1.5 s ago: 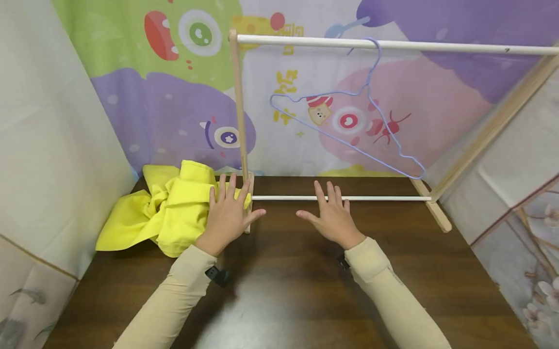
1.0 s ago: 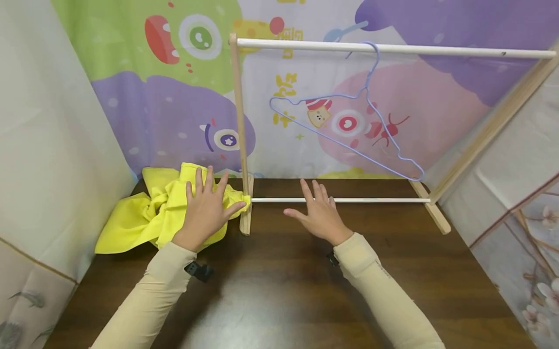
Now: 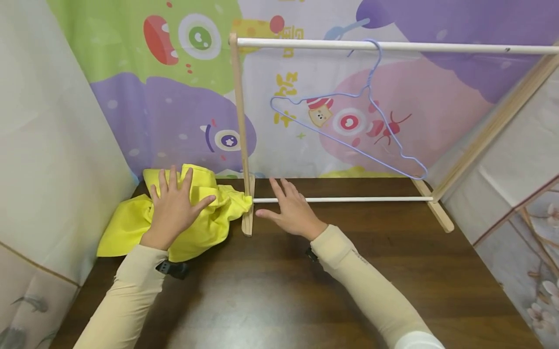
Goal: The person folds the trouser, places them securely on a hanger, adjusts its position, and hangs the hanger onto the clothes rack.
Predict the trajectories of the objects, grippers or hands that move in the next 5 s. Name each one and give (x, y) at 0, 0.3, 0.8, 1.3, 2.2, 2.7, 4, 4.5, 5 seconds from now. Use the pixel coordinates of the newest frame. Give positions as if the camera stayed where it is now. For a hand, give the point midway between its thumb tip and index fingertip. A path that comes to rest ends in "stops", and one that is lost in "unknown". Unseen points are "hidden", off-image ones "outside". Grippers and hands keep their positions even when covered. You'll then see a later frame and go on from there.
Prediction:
yellow trousers: (188, 218) (188, 218) (188, 218) (188, 218) (185, 211) (187, 211) (187, 207) (206, 219) (256, 250)
left hand: (204, 182) (195, 180) (177, 178) (172, 186) (175, 200) (183, 208) (174, 210) (194, 225) (241, 250)
right hand: (263, 193) (253, 194) (240, 196) (228, 197) (217, 198) (219, 215) (220, 207) (243, 215) (289, 237)

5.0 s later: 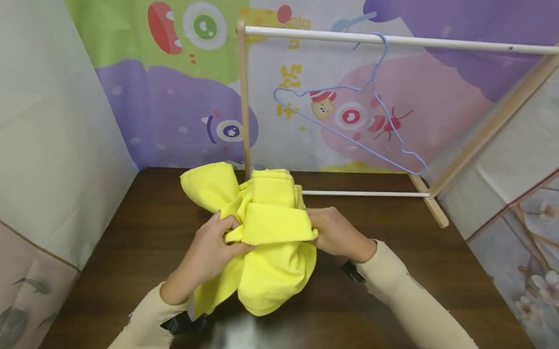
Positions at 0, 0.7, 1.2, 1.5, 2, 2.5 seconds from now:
yellow trousers: (260, 238) (279, 261) (274, 262) stops
left hand: (244, 239) (273, 256) (261, 239) (240, 231) (212, 216) (232, 205)
right hand: (291, 228) (318, 252) (319, 247) (332, 238) (335, 219) (331, 232)

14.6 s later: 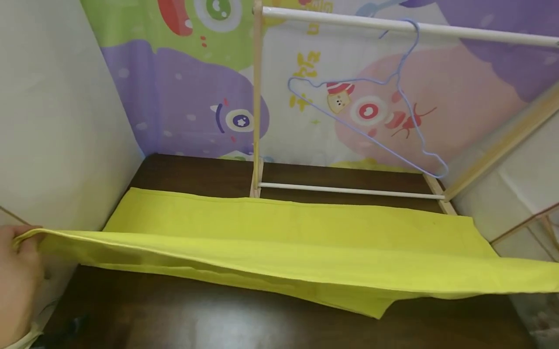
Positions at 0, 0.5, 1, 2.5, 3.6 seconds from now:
left hand: (47, 228) (68, 225) unknown

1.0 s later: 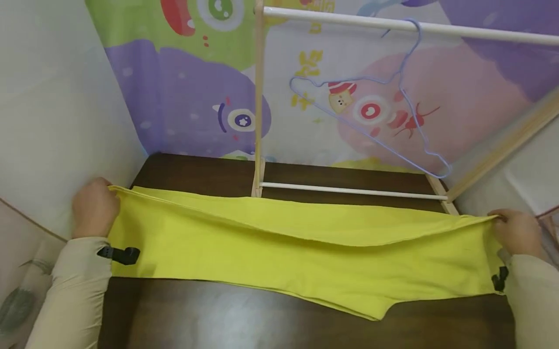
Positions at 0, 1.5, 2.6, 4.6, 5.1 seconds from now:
right hand: (482, 215) (444, 237) (462, 260) (455, 259) (452, 257)

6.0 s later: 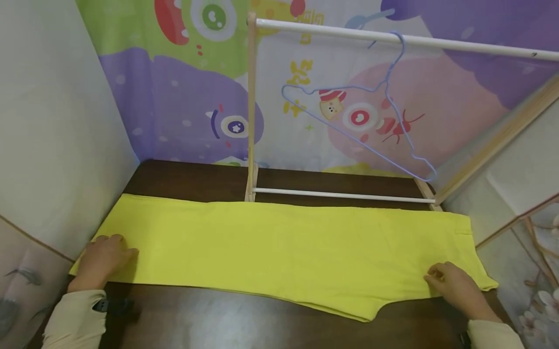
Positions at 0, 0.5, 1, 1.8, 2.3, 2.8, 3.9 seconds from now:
left hand: (133, 242) (148, 239) (158, 239) (158, 238) (131, 238) (127, 241) (119, 234)
right hand: (415, 271) (381, 280) (361, 311) (359, 318) (389, 263) (399, 253) (386, 230)

